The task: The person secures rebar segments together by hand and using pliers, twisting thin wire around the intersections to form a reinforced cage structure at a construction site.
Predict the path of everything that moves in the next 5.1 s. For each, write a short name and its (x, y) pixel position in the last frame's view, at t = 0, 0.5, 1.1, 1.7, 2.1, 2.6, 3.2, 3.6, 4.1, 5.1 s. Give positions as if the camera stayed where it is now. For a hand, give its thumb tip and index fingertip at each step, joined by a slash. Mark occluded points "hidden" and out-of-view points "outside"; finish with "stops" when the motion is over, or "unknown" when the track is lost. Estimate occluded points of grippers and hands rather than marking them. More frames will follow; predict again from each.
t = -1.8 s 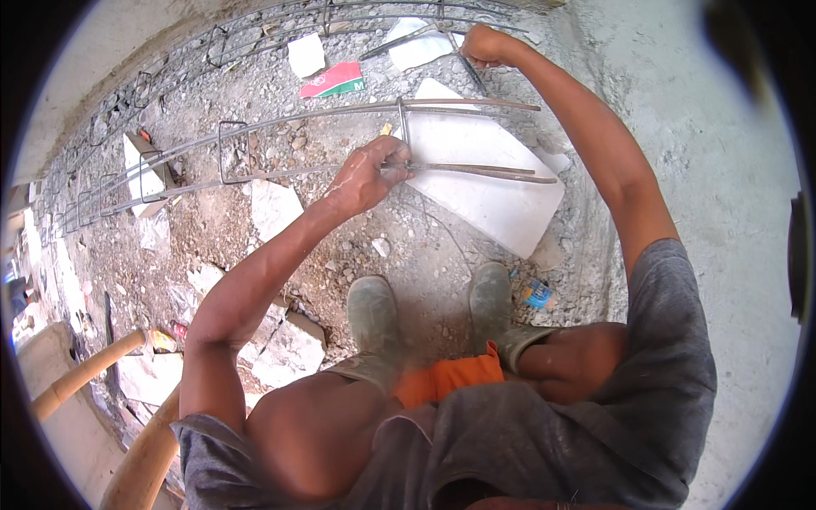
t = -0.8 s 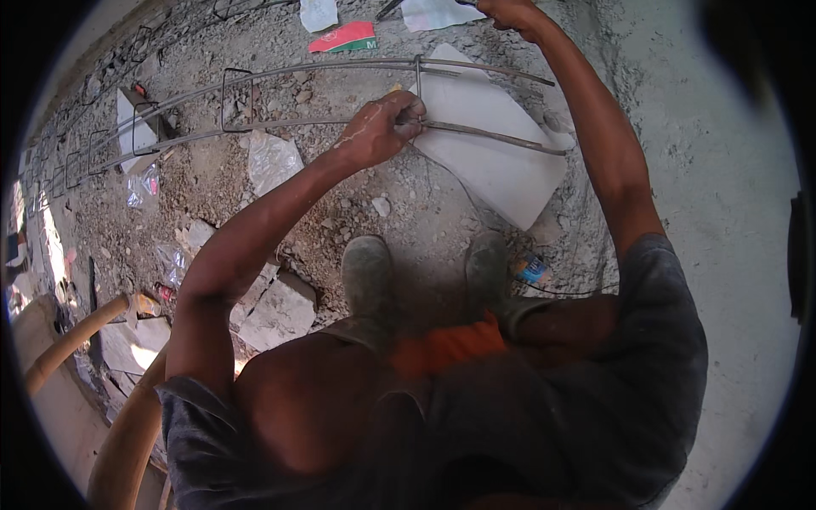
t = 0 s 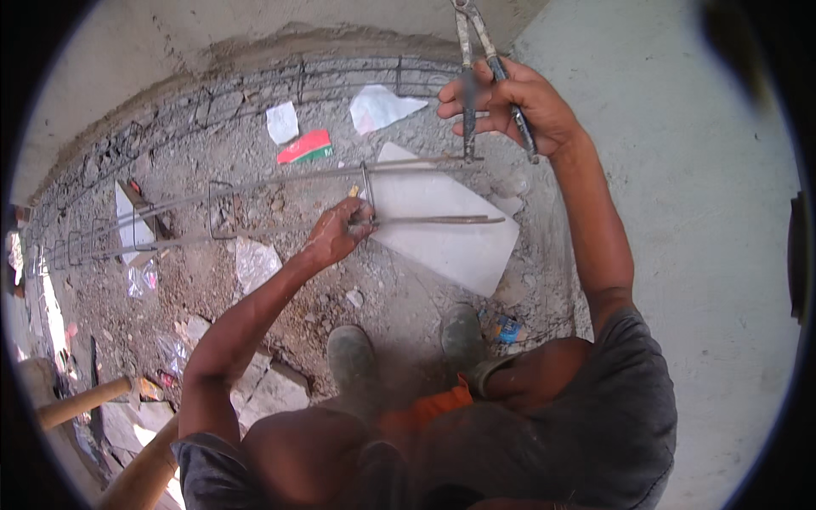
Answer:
black-handled steel pliers: (485, 70) (442, 209) (425, 204) (417, 199) (443, 215) (444, 202) (436, 199) (448, 193) (427, 195) (408, 215)
thin tie wire: (427, 266) (427, 264) (429, 258) (417, 264) (431, 263) (441, 260) (442, 263) (438, 266) (417, 266) (402, 277)
long rebar cage: (222, 210) (228, 215) (228, 227) (229, 229) (228, 227) (230, 224) (229, 218) (230, 221) stops
left hand: (372, 229)/(365, 213) (387, 227)/(378, 208) (389, 224)/(381, 207) (389, 224)/(386, 206) (387, 223)/(385, 203) (388, 223)/(384, 202) (385, 224)/(382, 202) stops
right hand: (486, 93)/(476, 81) (473, 228)/(464, 222) (447, 217)/(449, 209) (443, 211)/(443, 206) (468, 224)/(444, 213) (457, 211)/(439, 199) (448, 208)/(442, 192) (475, 197)/(474, 191) (465, 173)/(459, 173) (450, 221)/(441, 191)

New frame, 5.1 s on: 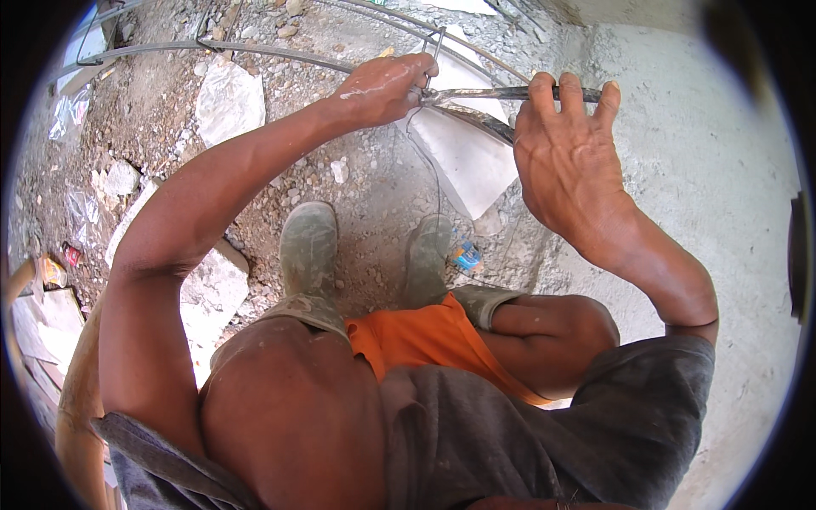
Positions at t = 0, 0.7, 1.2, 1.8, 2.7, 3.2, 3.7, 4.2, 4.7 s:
black-handled steel pliers: (495, 105) (482, 136) (474, 168) (457, 161) (423, 169) (415, 173) (415, 199) (449, 172) (437, 179)
thin tie wire: (432, 166) (450, 166) (428, 160) (412, 178) (408, 175) (409, 177) (412, 186) (415, 196) (418, 205)
long rebar cage: (213, 32) (223, 12) stops
left hand: (411, 95)/(427, 71) (414, 104)/(430, 77) (415, 107)/(419, 89) (404, 137)/(412, 129) (395, 138)/(408, 139) (400, 131)/(406, 127) (442, 128)/(445, 147) (468, 129)/(457, 145) (464, 132)/(456, 149)
right hand: (545, 139)/(548, 105) (518, 196)/(525, 172) (493, 233)/(476, 206) (474, 259)/(466, 218) (444, 256)/(428, 223) (420, 255)/(421, 229) (426, 238)/(392, 228) (450, 213)/(459, 199) (422, 230)/(426, 227)

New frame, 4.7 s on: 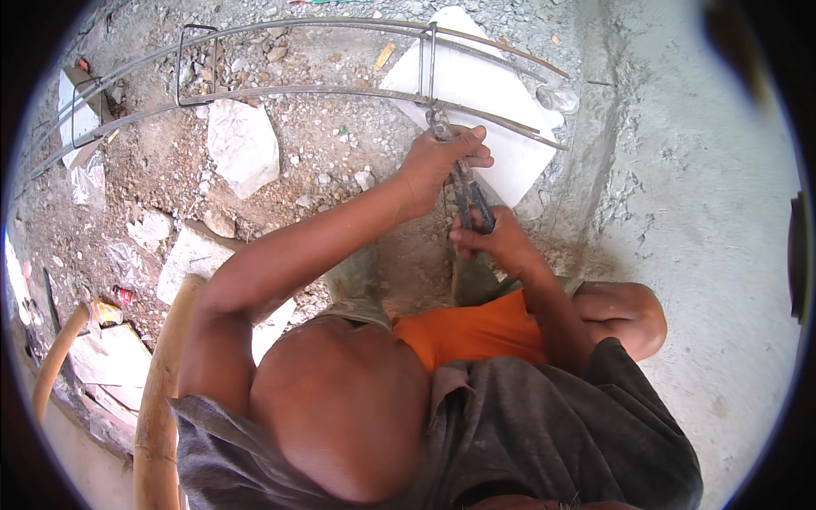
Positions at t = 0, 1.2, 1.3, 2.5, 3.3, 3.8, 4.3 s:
black-handled steel pliers: (463, 181) (476, 170) (475, 168) (463, 191) (485, 159) (463, 176) (476, 190)
thin tie wire: (446, 210) (472, 211) (472, 209) hidden hidden hidden hidden
left hand: (483, 129)/(478, 146) (475, 136)/(474, 137) (476, 134)/(476, 136) (480, 128)/(473, 153) (494, 111)/(490, 137) (481, 130)/(468, 156) (475, 116)/(471, 143)
right hand: (453, 234)/(459, 229) (479, 217)/(512, 175) (478, 216)/(510, 171) (454, 232)/(439, 226) (502, 187)/(508, 165) (459, 222)/(461, 210) (465, 230)/(501, 187)

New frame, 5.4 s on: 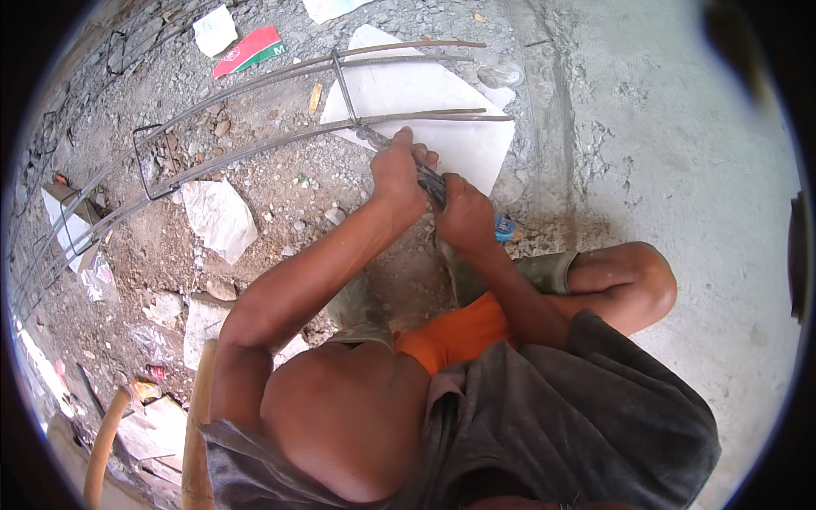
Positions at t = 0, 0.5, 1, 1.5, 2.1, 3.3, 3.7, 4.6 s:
black-handled steel pliers: (421, 173) (406, 212) (408, 181) (398, 190) (402, 210) (576, 98) (476, 68) (410, 191)
thin tie wire: hidden hidden hidden hidden hidden (573, 113) (435, 40) hidden
left hand: (405, 129)/(414, 147) (407, 142)/(413, 170) (412, 135)/(421, 166) (410, 140)/(411, 169) (414, 146)/(411, 169) (392, 150)/(385, 150) (286, 306)/(273, 288) (375, 416)/(353, 408)
right hand: (434, 202)/(444, 181) (403, 251)/(401, 237) (408, 232)/(414, 205) (402, 237)/(409, 213) (402, 259)/(390, 246) (572, 173)/(552, 136) (494, 137)/(479, 111) (421, 223)/(412, 215)

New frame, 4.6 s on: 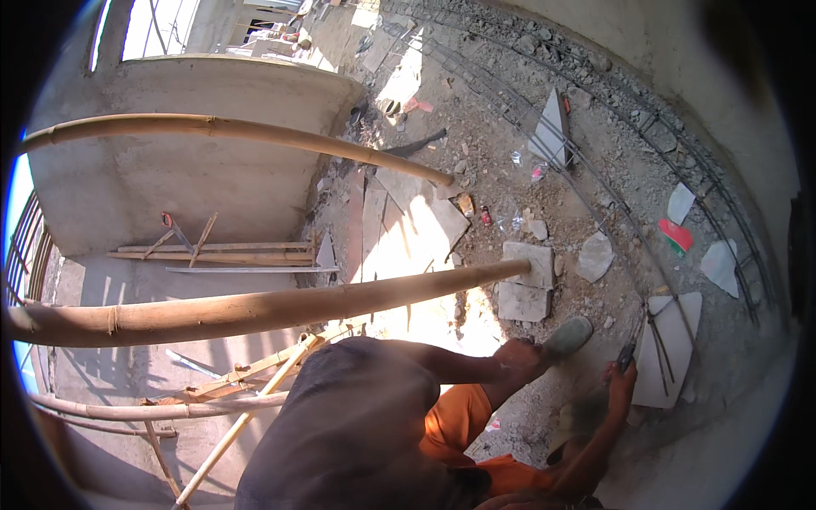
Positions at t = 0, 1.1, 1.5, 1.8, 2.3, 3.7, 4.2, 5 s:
black-handled steel pliers: (626, 356) hidden hidden hidden hidden (575, 257) (480, 215) (563, 172)
left hand: (538, 363)/(537, 353) (457, 281)/(457, 270) (390, 302)/(386, 302) (393, 289)/(388, 292) (414, 215)/(413, 220) (390, 153)/(396, 144) (385, 160)/(391, 147) (461, 129)/(462, 125)
right hand: (614, 365)/(616, 360) (598, 408)/(604, 402) (582, 338)/(588, 334) (583, 276)/(589, 274) (583, 128)/(591, 132) (536, 288)/(562, 279) (465, 221)/(486, 220) (558, 193)/(567, 182)

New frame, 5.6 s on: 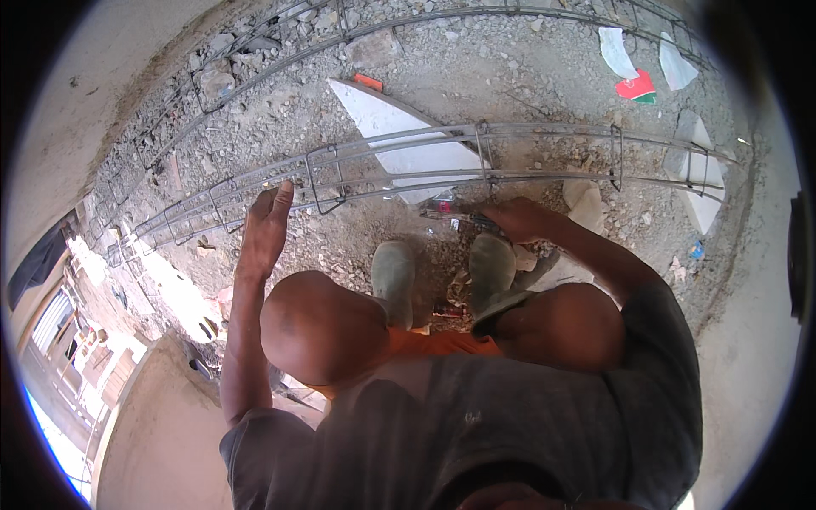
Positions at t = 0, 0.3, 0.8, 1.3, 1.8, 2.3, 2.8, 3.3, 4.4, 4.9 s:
black-handled steel pliers: (469, 221) (463, 207) (467, 205) (470, 208) (465, 207) (489, 196) (486, 211) (490, 210) (498, 202) hidden
thin tie wire: hidden hidden hidden hidden (580, 203) (578, 204) (576, 222) (596, 222) (568, 238) (410, 228)
long rebar cage: (433, 154) (446, 156) (469, 148) (446, 105) (399, 115) (425, 111) (423, 124) (427, 127) (435, 119) (426, 105)
left hand: (286, 186)/(286, 202) (298, 153)/(312, 168) (294, 150)/(302, 158) (302, 122)/(315, 119) (311, 145)/(308, 135) (316, 163)/(305, 153) (322, 167)/(314, 150) (323, 163)/(305, 171) (321, 161)/(304, 175) (329, 159)/(314, 170)
right hand: (498, 228)/(487, 218) (496, 210)/(492, 202) (495, 206)/(489, 195) (509, 208)/(504, 205) (505, 207)/(507, 204) (516, 190)/(516, 184) (501, 229)/(505, 224) (519, 219)/(517, 209) (520, 207)/(511, 191) (442, 240)/(428, 236)

